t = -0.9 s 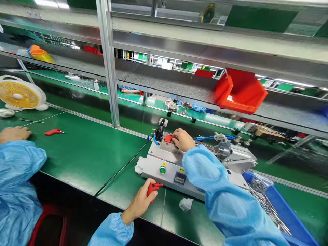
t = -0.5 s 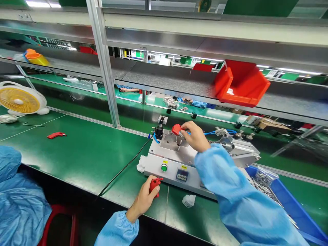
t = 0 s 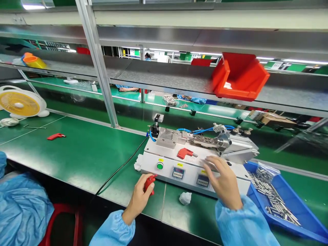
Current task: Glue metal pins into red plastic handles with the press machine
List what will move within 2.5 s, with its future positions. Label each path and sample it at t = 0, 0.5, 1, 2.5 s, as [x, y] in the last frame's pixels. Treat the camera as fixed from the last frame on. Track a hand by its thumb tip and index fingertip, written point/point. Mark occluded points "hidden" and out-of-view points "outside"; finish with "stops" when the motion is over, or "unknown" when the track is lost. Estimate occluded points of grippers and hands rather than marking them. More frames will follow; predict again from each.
red plastic handle: [150, 182] [162, 142] [170, 135] [168, 135]
left hand: [152, 180]/[153, 175] [163, 145]/[164, 140] [170, 135]/[168, 135] [163, 166]/[162, 162]
right hand: [203, 162]/[201, 157] [213, 172]/[209, 166] [213, 174]/[207, 167] [203, 195]/[201, 201]

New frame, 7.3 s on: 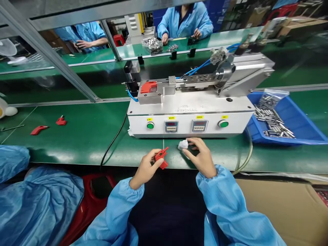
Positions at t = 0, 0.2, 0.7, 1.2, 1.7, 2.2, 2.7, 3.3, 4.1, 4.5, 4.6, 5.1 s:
small white glue bottle: [183, 145] [186, 144] [199, 145] [197, 146] [195, 147] [195, 147] [195, 147] [195, 147] [195, 148] [196, 145] [194, 145] [189, 152]
left hand: [163, 157]/[163, 153] [165, 152]/[165, 150] [169, 153]/[168, 154] [170, 153]/[168, 155] [170, 152]/[168, 155] [169, 153]/[168, 155] [169, 152]/[168, 155] [169, 153]/[168, 155] [169, 152]/[168, 154] [169, 152]/[168, 154] [169, 154]/[169, 155] [169, 158]/[168, 158]
right hand: [183, 146]/[184, 141] [181, 147]/[180, 143] [196, 145]/[193, 141] [191, 143]/[190, 143] [188, 144]/[188, 144] [188, 144]/[187, 144] [188, 144]/[188, 144] [187, 144]/[187, 145] [188, 145]/[187, 145] [191, 144]/[190, 143] [189, 147]/[189, 144] [189, 160]/[189, 147]

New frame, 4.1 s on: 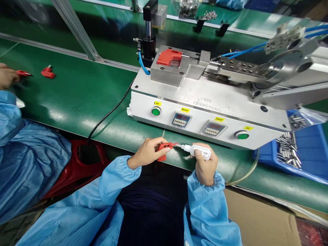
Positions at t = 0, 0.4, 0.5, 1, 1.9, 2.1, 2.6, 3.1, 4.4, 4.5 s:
red plastic handle: [163, 150] [164, 150] [165, 151] [162, 155] [159, 148] [159, 145] [158, 145] [156, 144] [153, 147] [155, 148]
small white glue bottle: [199, 152] [202, 149] [201, 149] [192, 154] [195, 150] stops
small metal pin: hidden hidden hidden hidden outside outside [198, 46] [196, 51] hidden hidden
left hand: [169, 147]/[167, 149] [169, 147]/[167, 148] [169, 149]/[167, 149] [167, 153]/[165, 151] [166, 144]/[164, 146] [165, 142]/[164, 144] [164, 141]/[164, 142] [163, 142]/[162, 142] [161, 141]/[162, 138] [164, 141]/[165, 138]
right hand: [193, 147]/[191, 145] [199, 147]/[196, 144] [195, 150]/[195, 145] [188, 161]/[194, 149] outside outside [199, 42]/[194, 49] [197, 49]/[191, 54] [166, 144]/[161, 134] [165, 145]/[162, 139]

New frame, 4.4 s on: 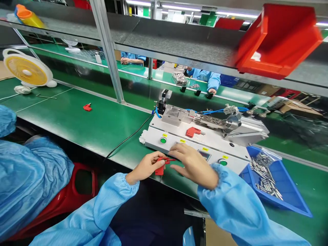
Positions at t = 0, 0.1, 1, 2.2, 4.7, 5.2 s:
red plastic handle: [161, 165] [163, 165] [181, 111] [172, 114] stops
left hand: [167, 160]/[166, 160] [169, 160]/[168, 160] [177, 111]/[177, 110] [169, 141]/[168, 142] unknown
right hand: [170, 163]/[166, 156] [169, 163]/[167, 160] [212, 180]/[208, 175] [208, 170]/[205, 176] outside unknown

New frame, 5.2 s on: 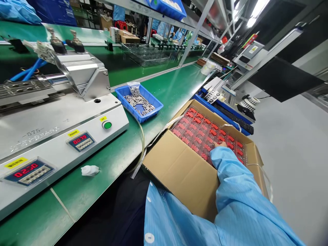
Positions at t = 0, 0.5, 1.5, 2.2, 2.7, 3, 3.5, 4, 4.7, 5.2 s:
red plastic handle: hidden hidden [55, 197] [54, 198] [55, 197] [55, 198] [56, 196] [55, 198] [54, 198] [63, 200]
small white glue bottle: [90, 170] [90, 170] [83, 163] [90, 154] [92, 154] [94, 154] [93, 154] [92, 155] [91, 154] [104, 152]

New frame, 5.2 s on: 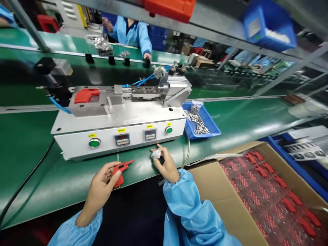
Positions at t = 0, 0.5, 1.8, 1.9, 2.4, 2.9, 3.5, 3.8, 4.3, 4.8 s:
red plastic handle: [86, 95] [86, 95] [86, 95] [86, 95] [86, 95] [86, 95] [86, 95] [86, 95] [83, 87] [75, 55]
red plastic handle: [119, 173] [121, 174] [121, 170] [121, 169] [121, 170] [121, 168] stops
small metal pin: hidden hidden [159, 105] [147, 105] [144, 107] [131, 97] [109, 81] [107, 81] hidden hidden
left hand: [121, 169]/[119, 164] [122, 170]/[121, 163] [122, 166]/[124, 161] [121, 166]/[123, 161] [121, 167]/[124, 161] [122, 164]/[125, 159] stops
right hand: [153, 158]/[154, 152] [195, 123]/[195, 124] [156, 104]/[162, 103] [144, 103]/[149, 105] [140, 110]/[141, 101] [128, 95]/[132, 97] [110, 80]/[109, 84] [108, 82]/[105, 85] [94, 84]/[91, 85] [95, 62]/[94, 64]

